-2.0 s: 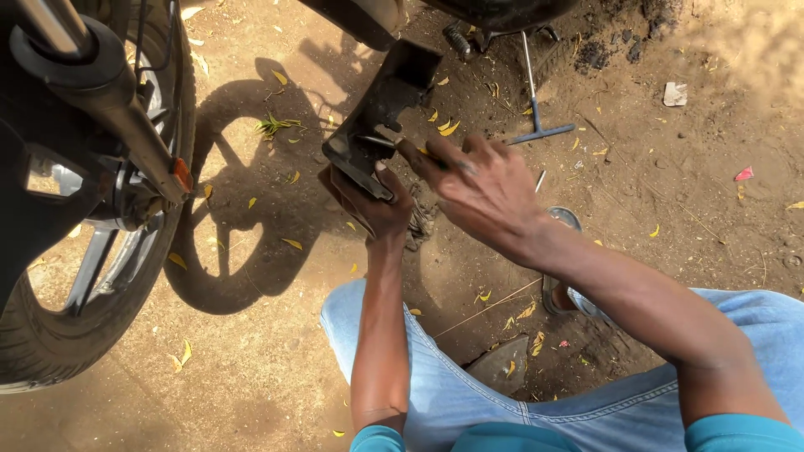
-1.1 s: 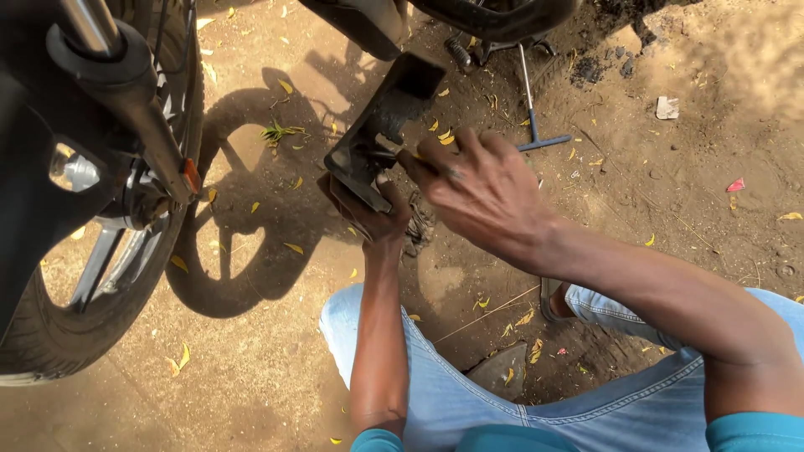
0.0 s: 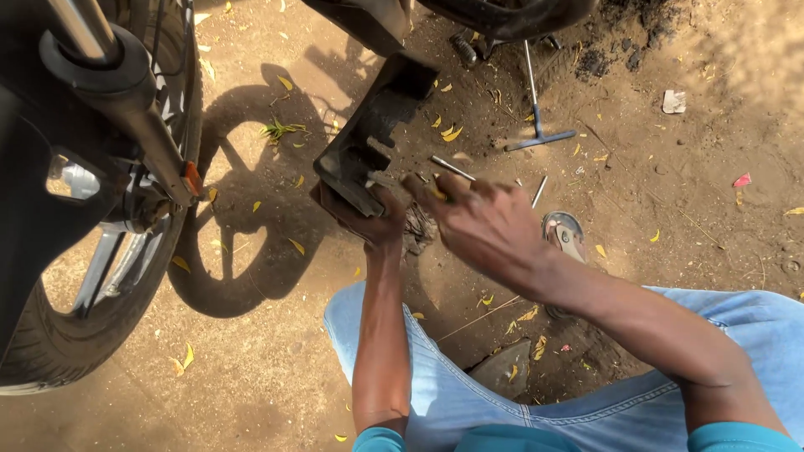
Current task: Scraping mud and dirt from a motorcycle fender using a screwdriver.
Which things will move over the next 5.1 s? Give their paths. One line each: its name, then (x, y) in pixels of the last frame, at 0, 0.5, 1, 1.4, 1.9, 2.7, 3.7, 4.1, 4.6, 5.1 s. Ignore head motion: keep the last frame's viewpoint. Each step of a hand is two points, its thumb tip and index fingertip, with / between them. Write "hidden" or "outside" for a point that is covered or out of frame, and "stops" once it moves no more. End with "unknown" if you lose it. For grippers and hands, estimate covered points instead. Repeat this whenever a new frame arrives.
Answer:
black plastic fender cover: (373, 128) (372, 145) (365, 139) (367, 146) (361, 144) (370, 147) (371, 151) (377, 144) (374, 145) (383, 143)
green-handled screwdriver: (412, 185) (400, 205) (406, 194) (410, 191) (404, 205) (408, 208) (418, 200) (408, 185) (425, 191) (406, 181)
left hand: (372, 185)/(325, 175) (378, 213)/(316, 183) (382, 219)/(314, 197) (386, 225)/(314, 204) (384, 226)/(316, 201) (395, 222)/(324, 201) (405, 221)/(338, 196) (404, 217)/(336, 188) (394, 216)/(324, 188) (395, 218)/(329, 187)
right hand: (448, 201)/(408, 174) (445, 209)/(400, 195) (440, 221)/(409, 196) (440, 213)/(411, 195) (438, 216)/(405, 198) (435, 224)/(406, 202) (454, 220)/(423, 188) (447, 208)/(416, 174) (462, 213)/(426, 183) (430, 195)/(410, 172)

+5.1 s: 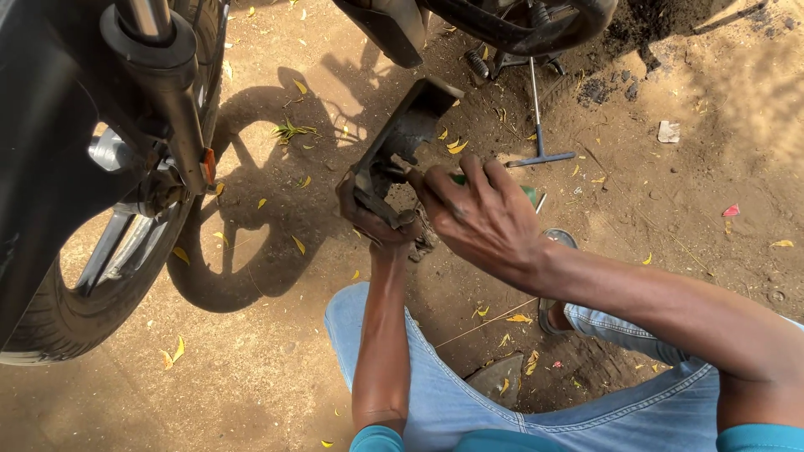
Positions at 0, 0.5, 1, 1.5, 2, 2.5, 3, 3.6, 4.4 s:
black plastic fender cover: (398, 142) (392, 141) (388, 144) (386, 140) (385, 139) (378, 141) (388, 139) (384, 136) (376, 149)
green-handled screwdriver: (418, 178) (420, 183) (418, 187) (430, 198) (423, 186) (437, 170) (455, 112) (458, 104) (457, 129)
left hand: (405, 214)/(343, 180) (401, 214)/(337, 179) (391, 214)/(335, 181) (387, 213)/(329, 177) (393, 210)/(334, 178) (389, 207)/(325, 176) (392, 206)/(332, 177) (359, 189)/(316, 163) (310, 176)/(310, 166)
right hand: (440, 194)/(423, 170) (446, 205)/(425, 179) (463, 198)/(420, 176) (456, 217)/(426, 196) (445, 210)/(422, 183) (461, 188)/(437, 164) (480, 135)/(451, 113) (486, 124)/(457, 101) (472, 139)/(459, 125)

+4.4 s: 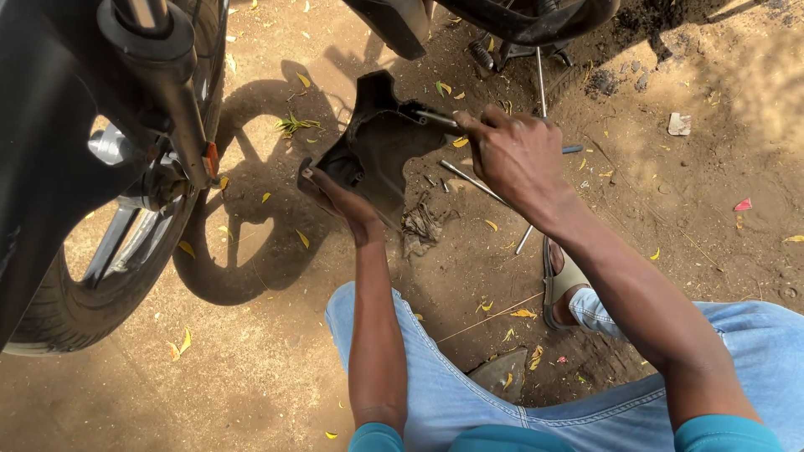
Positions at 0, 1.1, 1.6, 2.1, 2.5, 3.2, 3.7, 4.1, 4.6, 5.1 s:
green-handled screwdriver: (459, 124) (458, 119) (458, 107) (404, 192) (398, 211) (401, 190) (400, 192) (402, 196) (400, 205) (396, 175)
left hand: (310, 172)/(311, 162) (321, 168)/(324, 160) (311, 179)/(314, 148) (293, 183)/(308, 152) (310, 181)/(308, 154) (299, 181)/(317, 151) (299, 180)/(317, 151) (297, 182)/(320, 149) (294, 186)/(317, 154) (298, 184)/(323, 150)
right hand: (473, 134)/(461, 119) (476, 128)/(461, 110) (477, 122)/(463, 108) (423, 200)/(406, 182) (420, 215)/(398, 199) (423, 200)/(406, 182) (427, 204)/(403, 185) (432, 217)/(407, 189) (435, 218)/(422, 207) (417, 198)/(399, 165)

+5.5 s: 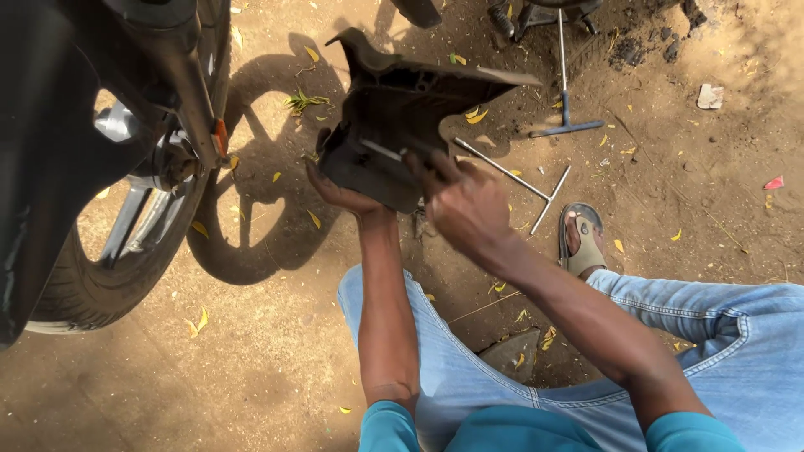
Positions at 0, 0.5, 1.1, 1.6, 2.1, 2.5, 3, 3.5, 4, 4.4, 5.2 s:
black plastic fender cover: (394, 119) (385, 120) (379, 114) (380, 113) (378, 112) (381, 112) (382, 113) (378, 111) (392, 113) stops
green-handled screwdriver: (407, 159) (399, 174) (402, 163) (403, 163) (394, 171) (388, 182) (391, 157) (398, 142) (393, 120) (416, 117) (417, 121)
left hand: (306, 159)/(328, 121) (302, 164)/(321, 125) (296, 168)/(315, 128) (295, 172)/(314, 130) (294, 171)/(310, 129) (296, 173)/(309, 130) (296, 176)/(311, 134) (293, 174)/(309, 132) (308, 162)/(323, 134) (310, 161)/(318, 146) (309, 164)/(310, 152)
right hand: (430, 178)/(407, 146) (426, 191)/(405, 152) (426, 199)/(424, 184) (424, 199)/(409, 160) (416, 202)/(401, 171) (413, 209)/(403, 187) (408, 179)/(392, 148) (415, 168)/(399, 133) (415, 156)/(396, 114) (441, 156)/(421, 113) (432, 153)/(418, 122)

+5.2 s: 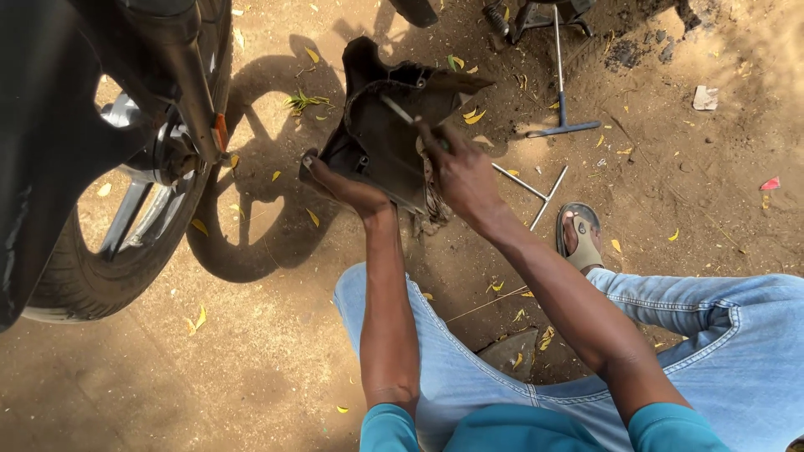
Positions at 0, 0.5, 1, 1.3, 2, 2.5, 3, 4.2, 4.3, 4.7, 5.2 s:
black plastic fender cover: (391, 122) (379, 126) (381, 124) (384, 116) (389, 81) (390, 82) (384, 71) (375, 89) (377, 86) (384, 88) (389, 82)
green-handled screwdriver: (416, 123) (431, 118) (441, 109) (430, 98) (428, 72) (432, 86) (429, 89) (433, 100) (432, 86) (427, 100) (420, 85)
left hand: (310, 164)/(312, 154) (319, 141)/(317, 143) (342, 132)/(323, 133) (347, 129)/(326, 129) (364, 79)/(331, 73) (372, 74)/(336, 70) (360, 78)/(328, 72) (304, 85)/(309, 98) (303, 88)/(310, 101) (293, 100)/(310, 107) (300, 106)/(317, 111)
right hand: (430, 154)/(416, 124) (463, 135)/(433, 116) (473, 125)/(439, 109) (461, 117)/(429, 96) (464, 81)/(428, 66) (462, 91)/(434, 76) (453, 105)/(427, 84) (460, 128)/(431, 97) (468, 115)/(432, 86) (450, 117)/(435, 94) (434, 109)/(415, 87)

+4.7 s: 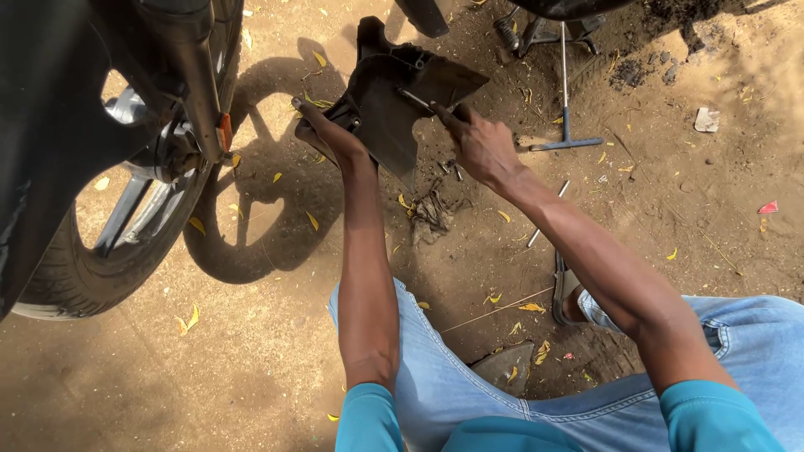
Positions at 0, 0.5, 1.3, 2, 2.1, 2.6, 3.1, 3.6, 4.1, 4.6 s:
green-handled screwdriver: (433, 108) (427, 93) (416, 108) (438, 104) (435, 111) (432, 135) (426, 109) (419, 121) (420, 102) (408, 136)
left hand: (300, 102)/(316, 110) (306, 109)/(323, 114) (309, 111)/(309, 112) (296, 118)/(290, 115) (297, 116)/(288, 114) (286, 119)/(288, 115) (294, 116)/(295, 108) (295, 119)/(289, 115) (301, 115)/(294, 109) (294, 114)/(287, 111)
right hand: (455, 126)/(442, 103) (441, 118)/(423, 94) (451, 126)/(414, 99) (451, 133)/(437, 100) (457, 137)/(434, 110) (456, 145)/(432, 126) (442, 128)/(429, 108) (439, 140)/(418, 116) (444, 120)/(421, 100) (430, 160)/(409, 135)

